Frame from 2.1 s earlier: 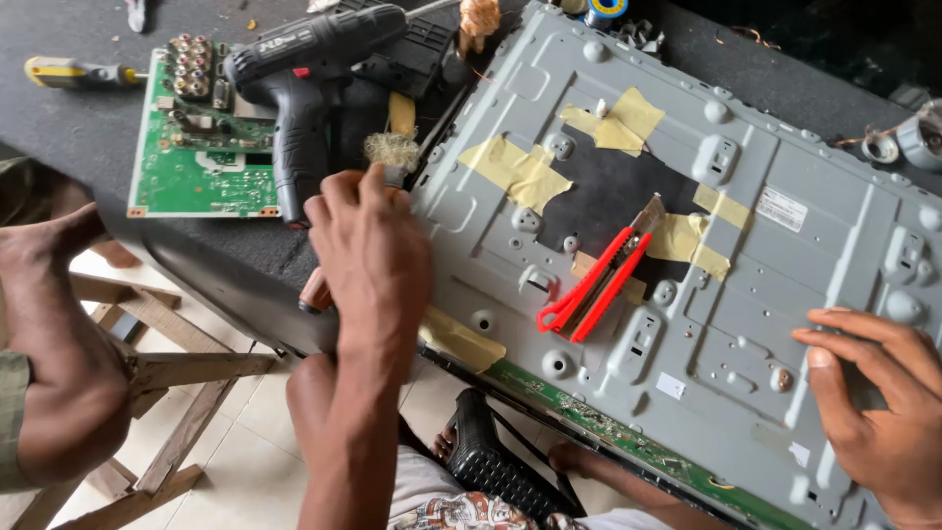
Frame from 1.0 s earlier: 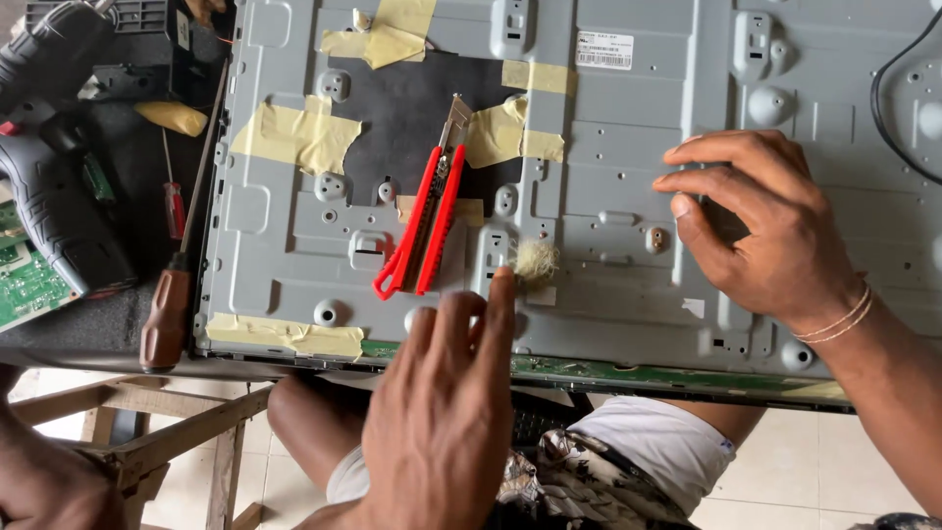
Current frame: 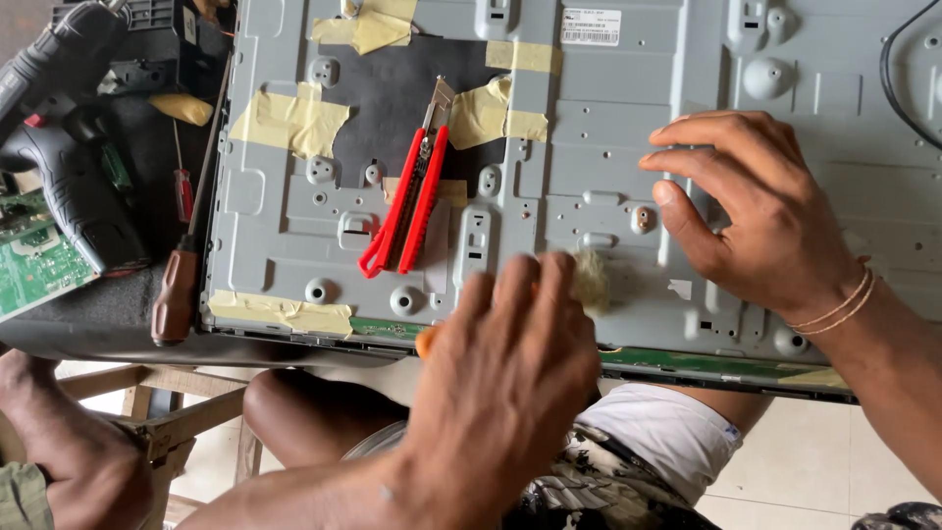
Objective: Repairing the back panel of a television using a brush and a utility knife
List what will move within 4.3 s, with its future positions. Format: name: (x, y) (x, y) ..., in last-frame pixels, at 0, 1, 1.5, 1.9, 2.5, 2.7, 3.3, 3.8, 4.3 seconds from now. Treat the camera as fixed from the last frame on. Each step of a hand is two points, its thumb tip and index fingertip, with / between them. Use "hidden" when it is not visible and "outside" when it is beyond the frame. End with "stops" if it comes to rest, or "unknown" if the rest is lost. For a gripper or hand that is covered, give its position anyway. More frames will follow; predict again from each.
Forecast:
orange-handled paintbrush: (515, 309) (658, 289) (613, 368) (705, 199) (611, 97) (607, 101) (617, 113) (610, 122) (609, 124)
red utility knife: (415, 187) (415, 187) (415, 187) (402, 173) (454, 315) (472, 342) (428, 345) stops
left hand: (558, 354)/(559, 320) (463, 81)/(450, 68) (446, 70)/(427, 59) (412, 146)/(391, 112) (446, 336)/(448, 292) (467, 355)/(462, 337) (539, 324)/(489, 289) (539, 300)/(493, 291) (535, 299)/(494, 297)
right hand: (666, 178)/(650, 166) (615, 276)/(575, 258) (569, 348)/(537, 339) (648, 176)/(634, 154) (567, 80)/(555, 62) (564, 84)/(555, 70) (571, 91)/(556, 80) (569, 101)/(556, 88) (572, 105)/(557, 88)

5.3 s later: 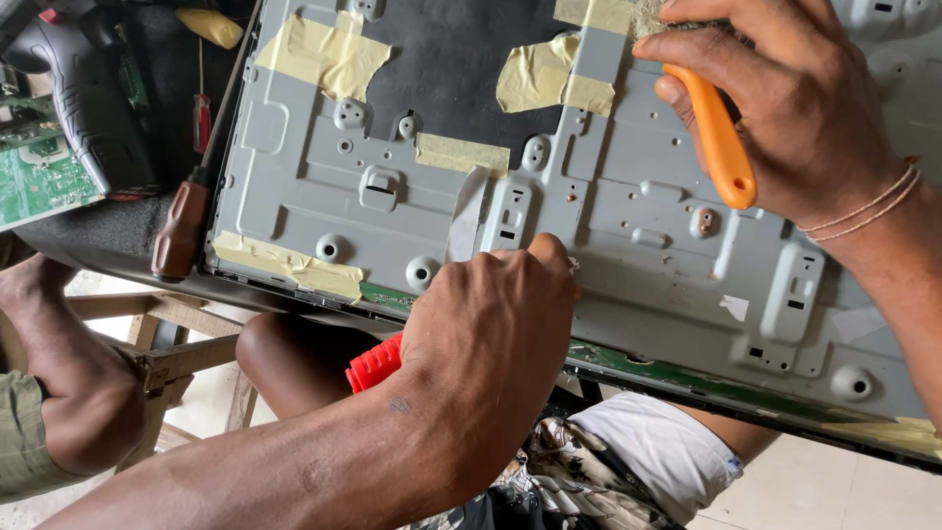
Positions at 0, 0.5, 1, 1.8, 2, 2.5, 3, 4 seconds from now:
left hand: (531, 282)/(535, 303) (516, 300)/(532, 313) (573, 288)/(529, 289) (565, 284)/(531, 311) (576, 292)/(531, 288) (572, 282)/(532, 298) stops

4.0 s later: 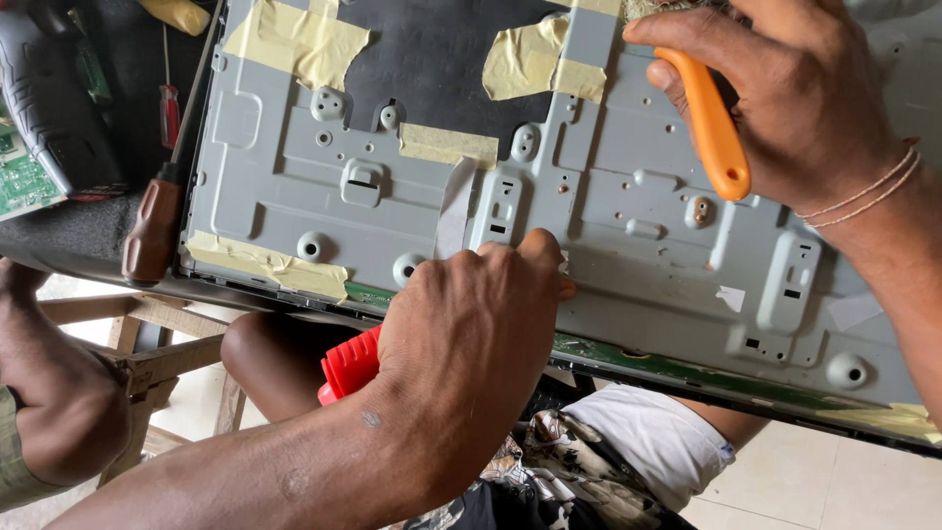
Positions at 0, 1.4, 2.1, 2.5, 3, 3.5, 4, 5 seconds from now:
left hand: (561, 277)/(523, 292) (569, 284)/(525, 288) (561, 283)/(520, 290) (561, 280)/(520, 300) (561, 278)/(520, 299) (528, 277)/(521, 291) (559, 280)/(524, 292) (563, 282)/(522, 295)

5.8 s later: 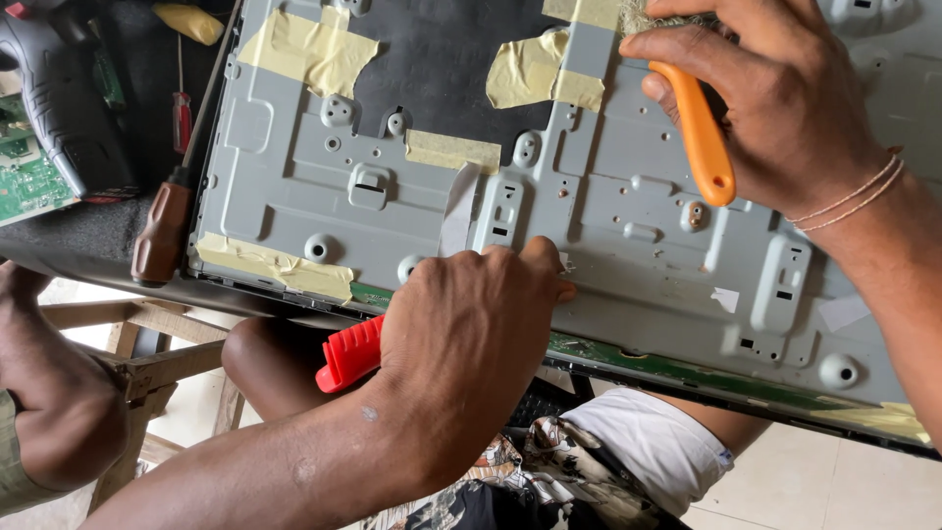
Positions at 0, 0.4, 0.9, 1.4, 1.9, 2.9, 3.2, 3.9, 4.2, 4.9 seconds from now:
orange-handled paintbrush: (686, 97) (686, 94) (738, 97) (706, 200) (741, 195) (706, 240) (830, 29) (844, 13) (835, 21) (837, 21)
red utility knife: (428, 319) (431, 322) (399, 204) (400, 112) (397, 119) (410, 113) (414, 113) (536, 375) (557, 348) (553, 329)
left hand: (560, 284)/(519, 296) (560, 284)/(522, 293) (529, 120)/(465, 166) outside/(441, 40) outside/(438, 38) outside/(444, 44) outside/(439, 29) (633, 370)/(653, 321) (667, 346)/(683, 308) (656, 323)/(675, 294)
right hand: (650, 68)/(633, 46) (651, 69)/(634, 46) (657, 96)/(637, 54) (632, 249)/(596, 232) (648, 166)/(626, 155) (623, 293)/(594, 276) (732, 43)/(721, 28) (748, 23)/(734, 20) stops

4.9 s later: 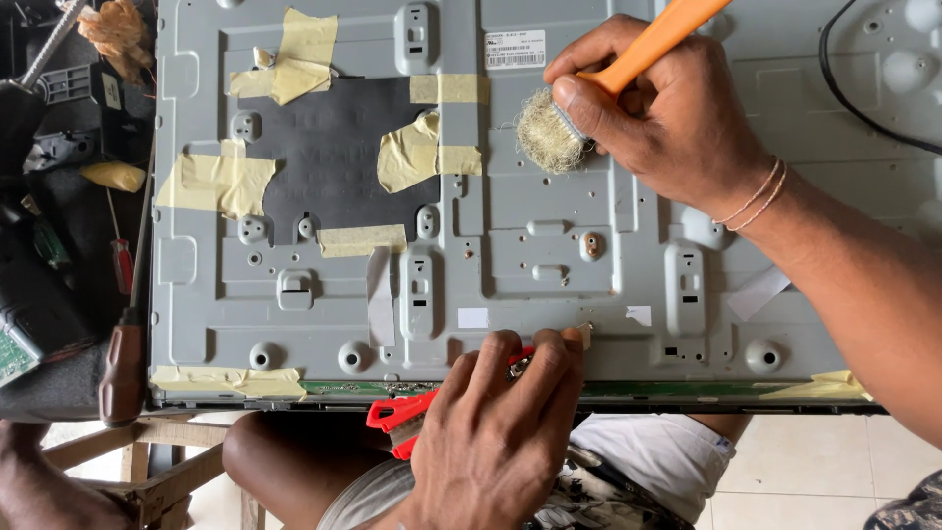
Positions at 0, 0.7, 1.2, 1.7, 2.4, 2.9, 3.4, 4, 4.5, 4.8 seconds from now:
left hand: (556, 360)/(566, 329) (566, 364)/(572, 334) (553, 373)/(571, 338) (557, 374)/(567, 332) (552, 375)/(570, 335) (543, 371)/(558, 344) (548, 371)/(556, 347) (546, 358)/(555, 336) (540, 367)/(547, 359) (546, 369)/(545, 368)

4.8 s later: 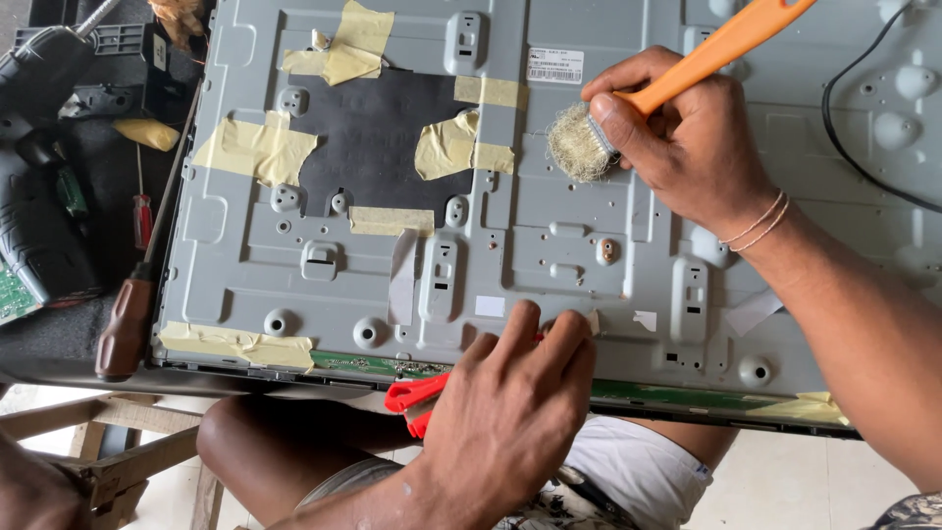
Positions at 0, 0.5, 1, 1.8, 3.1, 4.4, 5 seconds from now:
red utility knife: (478, 374) (483, 377) (484, 373) (476, 392) (480, 393) (468, 379) (463, 379)
left hand: (561, 362)/(560, 361) (561, 367)/(562, 358) (556, 366)/(567, 349) (552, 377)/(567, 364) (551, 380)/(566, 371) (542, 376)/(566, 343) (538, 376)/(565, 340)

